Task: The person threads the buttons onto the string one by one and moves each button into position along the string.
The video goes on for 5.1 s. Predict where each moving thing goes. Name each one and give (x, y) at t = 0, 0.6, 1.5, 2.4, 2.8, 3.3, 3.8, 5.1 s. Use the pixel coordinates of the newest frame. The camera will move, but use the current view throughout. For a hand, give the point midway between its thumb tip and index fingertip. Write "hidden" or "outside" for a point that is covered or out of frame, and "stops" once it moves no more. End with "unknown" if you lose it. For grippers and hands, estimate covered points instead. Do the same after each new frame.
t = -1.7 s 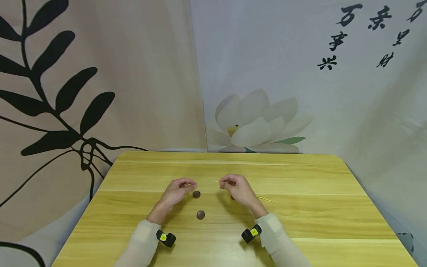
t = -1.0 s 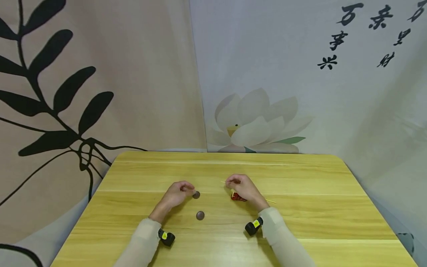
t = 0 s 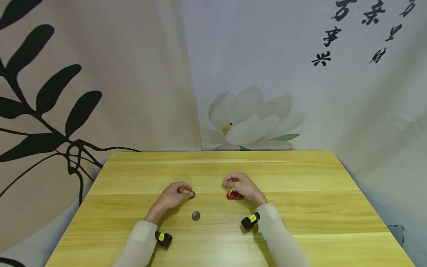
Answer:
dark brown round button: (191, 195) (191, 195) (190, 191) (190, 192) (191, 192) (190, 189) (193, 187) (201, 185)
left hand: (189, 192) (188, 193) (185, 191) (185, 190) (185, 190) (184, 188) (188, 186) (196, 184)

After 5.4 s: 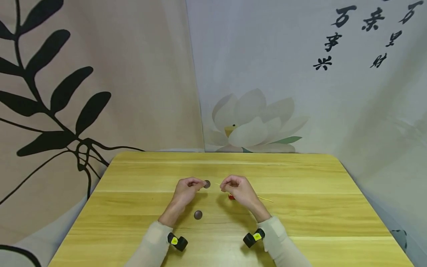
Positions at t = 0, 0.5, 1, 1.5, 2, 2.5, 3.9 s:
dark brown round button: (207, 184) (208, 183) (210, 183) (211, 184) (212, 185) (213, 186) (216, 188)
left hand: (201, 183) (202, 182) (205, 182) (205, 183) (207, 184) (208, 184) (210, 186)

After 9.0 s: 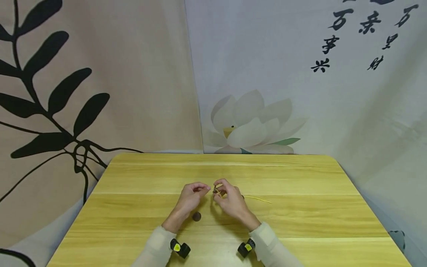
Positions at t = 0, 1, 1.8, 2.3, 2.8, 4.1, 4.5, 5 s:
dark brown round button: (216, 191) (217, 189) (219, 190) (220, 189) (220, 189) (223, 192) (224, 195) (226, 196)
yellow string with threaded buttons: (222, 196) (225, 195) (227, 193) (228, 192) (229, 192) (230, 194) stops
right hand: (210, 190) (212, 190) (214, 190) (215, 190) (216, 190) (219, 193) (219, 195) (221, 197)

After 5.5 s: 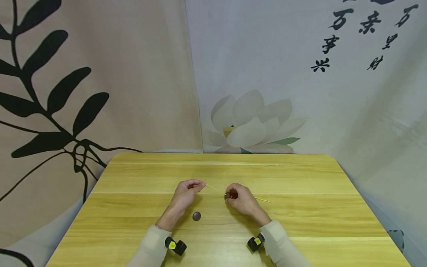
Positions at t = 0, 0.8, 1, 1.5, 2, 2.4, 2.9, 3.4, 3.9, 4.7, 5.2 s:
left hand: (200, 184) (200, 186) (200, 186) (202, 186) (204, 186) (203, 186) (204, 186) (204, 187) (204, 187) (200, 192) (191, 198)
right hand: (223, 196) (223, 197) (223, 197) (219, 190) (208, 188) (209, 189) (209, 191) (210, 190) (210, 189) (215, 186) (219, 182)

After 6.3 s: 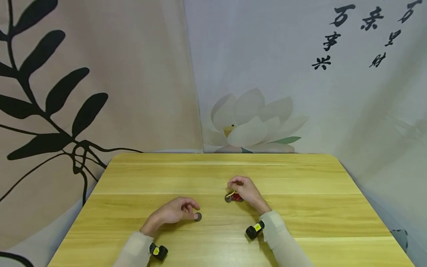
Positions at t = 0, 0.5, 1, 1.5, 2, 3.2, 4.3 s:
dark brown round button: (197, 217) (198, 216) (198, 217) (198, 217) (197, 217) (198, 205) (196, 194)
left hand: (195, 213) (195, 214) (195, 215) (194, 216) (194, 214) (193, 204) (191, 194)

